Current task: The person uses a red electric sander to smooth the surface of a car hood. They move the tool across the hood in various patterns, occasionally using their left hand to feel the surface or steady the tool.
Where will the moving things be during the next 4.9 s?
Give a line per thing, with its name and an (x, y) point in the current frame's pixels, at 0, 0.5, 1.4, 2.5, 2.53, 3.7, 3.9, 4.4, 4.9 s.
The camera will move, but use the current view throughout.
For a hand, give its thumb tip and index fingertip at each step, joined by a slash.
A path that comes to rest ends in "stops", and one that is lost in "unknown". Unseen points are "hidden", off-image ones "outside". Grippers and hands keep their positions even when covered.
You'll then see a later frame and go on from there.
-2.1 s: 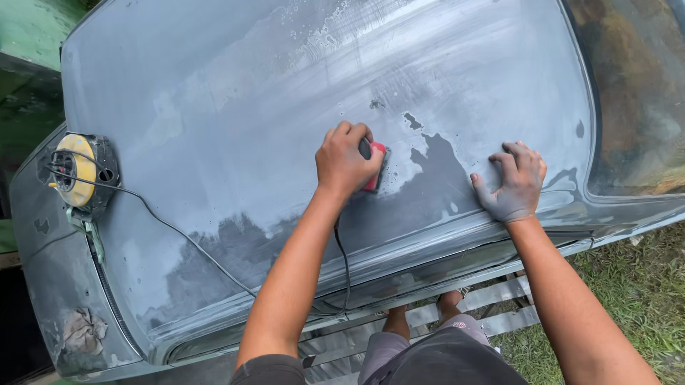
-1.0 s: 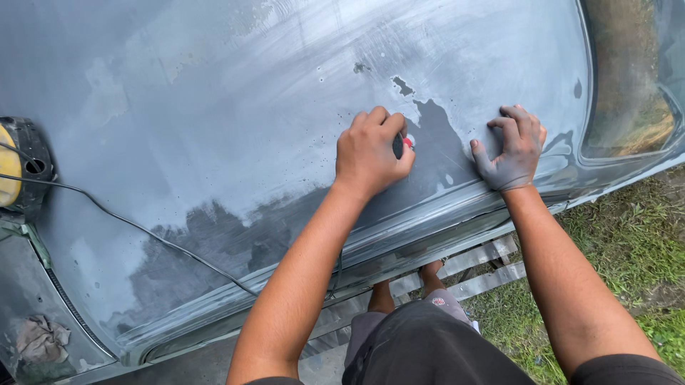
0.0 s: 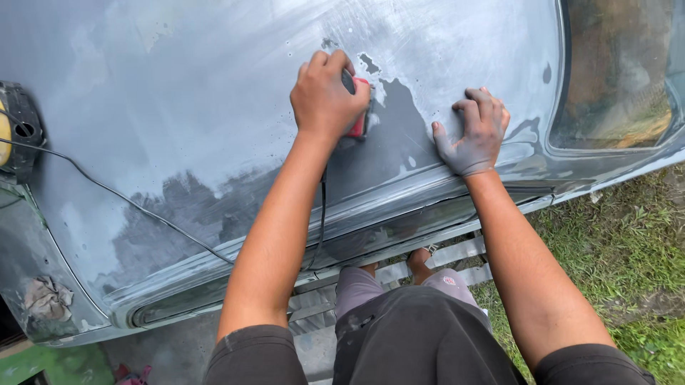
red electric sander: (354, 104) (388, 117) (358, 92) (363, 129) (356, 119) (295, 133) (297, 147) (304, 140) (311, 132)
left hand: (355, 83)/(348, 78) (393, 112)/(387, 102) (362, 76)/(354, 67) (369, 117)/(360, 110) (361, 107)/(353, 101) (291, 112)/(281, 110) (297, 131)/(289, 128) (301, 122)/(295, 119) (311, 119)/(301, 113)

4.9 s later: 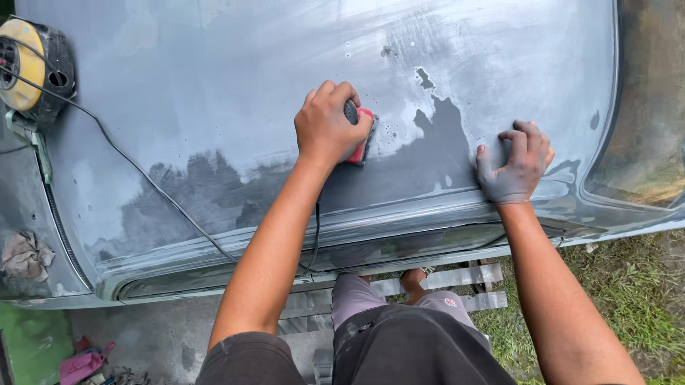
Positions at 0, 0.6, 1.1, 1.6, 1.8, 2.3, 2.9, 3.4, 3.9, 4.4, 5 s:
red electric sander: (358, 130) (352, 116) (362, 119) (363, 122) (366, 131) (405, 143) (383, 132) (376, 119) (397, 110) (395, 140) (368, 119)
left hand: (361, 118)/(352, 110) (351, 98)/(346, 93) (364, 102)/(358, 98) (364, 103)/(358, 100) (369, 114)/(363, 110) (410, 127)/(403, 127) (382, 115)/(376, 111) (373, 100)/(368, 95) (401, 89)/(393, 84) (392, 125)/(387, 119) (362, 100)/(358, 94)

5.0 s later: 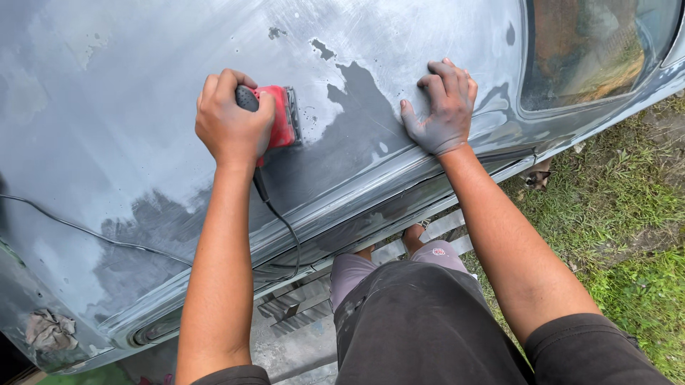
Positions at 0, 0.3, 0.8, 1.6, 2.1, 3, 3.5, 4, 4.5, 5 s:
red electric sander: (273, 115) (286, 137) (294, 101) (323, 95) (247, 125) (308, 109) (229, 151) (343, 96) (268, 148) (173, 202)
left hand: (258, 98)/(252, 93) (279, 122)/(271, 119) (298, 80)/(282, 73) (325, 74)/(317, 64) (236, 105)/(224, 98) (303, 86)/(295, 80) (217, 130)/(208, 129) (347, 73)/(341, 68) (269, 130)/(263, 129) (153, 189)/(151, 190)

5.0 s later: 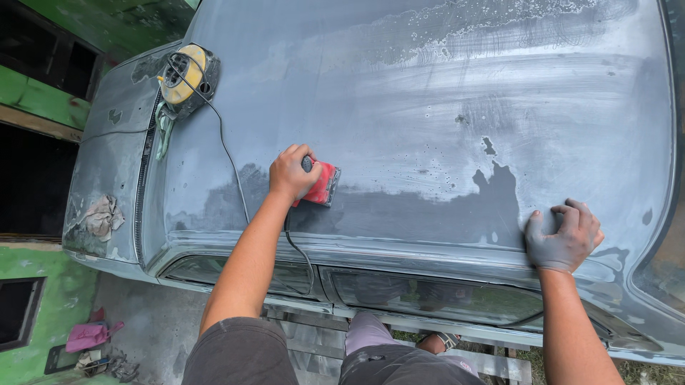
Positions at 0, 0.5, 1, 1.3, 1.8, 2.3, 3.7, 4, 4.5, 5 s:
red electric sander: (318, 181) (341, 177) (473, 176) (473, 187) (345, 185) (400, 189) (449, 188) stops
left hand: (314, 165)/(312, 165) (340, 165)/(337, 162) (493, 166)/(482, 160) (489, 177)/(483, 171) (344, 179)/(339, 172) (399, 184)/(397, 177) (445, 185)/(448, 180) stops

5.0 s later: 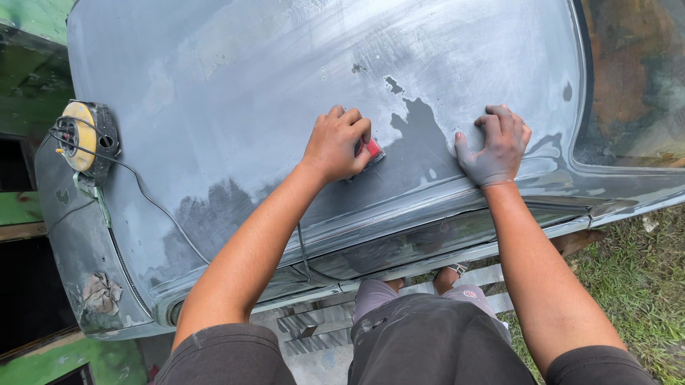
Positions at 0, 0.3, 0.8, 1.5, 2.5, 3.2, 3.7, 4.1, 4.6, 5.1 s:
red electric sander: (367, 152) (365, 143) (369, 140) (372, 128) (395, 127) (403, 122) (397, 119) (395, 130) (380, 128) (373, 128)
left hand: (364, 147)/(362, 143) (365, 135)/(362, 131) (370, 135)/(366, 131) (375, 109)/(365, 105) (396, 105)/(386, 101) (403, 97)/(396, 94) (397, 93)/(387, 88) (397, 107)/(385, 102) (381, 105)/(368, 101) (367, 105)/(358, 101)

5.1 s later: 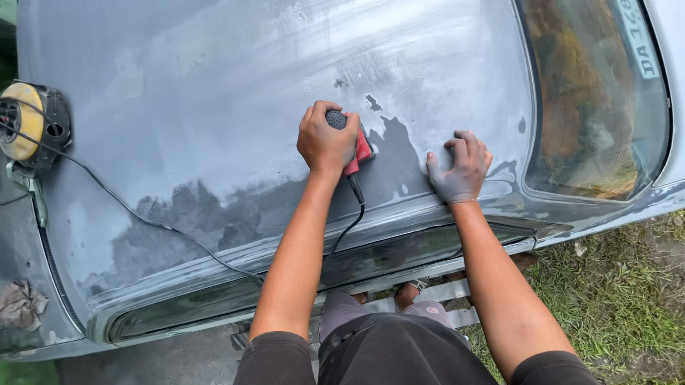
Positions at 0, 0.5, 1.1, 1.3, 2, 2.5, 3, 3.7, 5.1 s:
red electric sander: (351, 140) (305, 148) (238, 184) (310, 153) (279, 184) (281, 184) (358, 178) (285, 198) (297, 208)
left hand: (348, 118)/(339, 113) (301, 126)/(289, 122) (227, 164)/(218, 161) (307, 133)/(295, 130) (282, 170)/(270, 164) (291, 170)/(278, 164) (382, 173)/(376, 162) (294, 202)/(285, 197) (300, 211)/(296, 209)

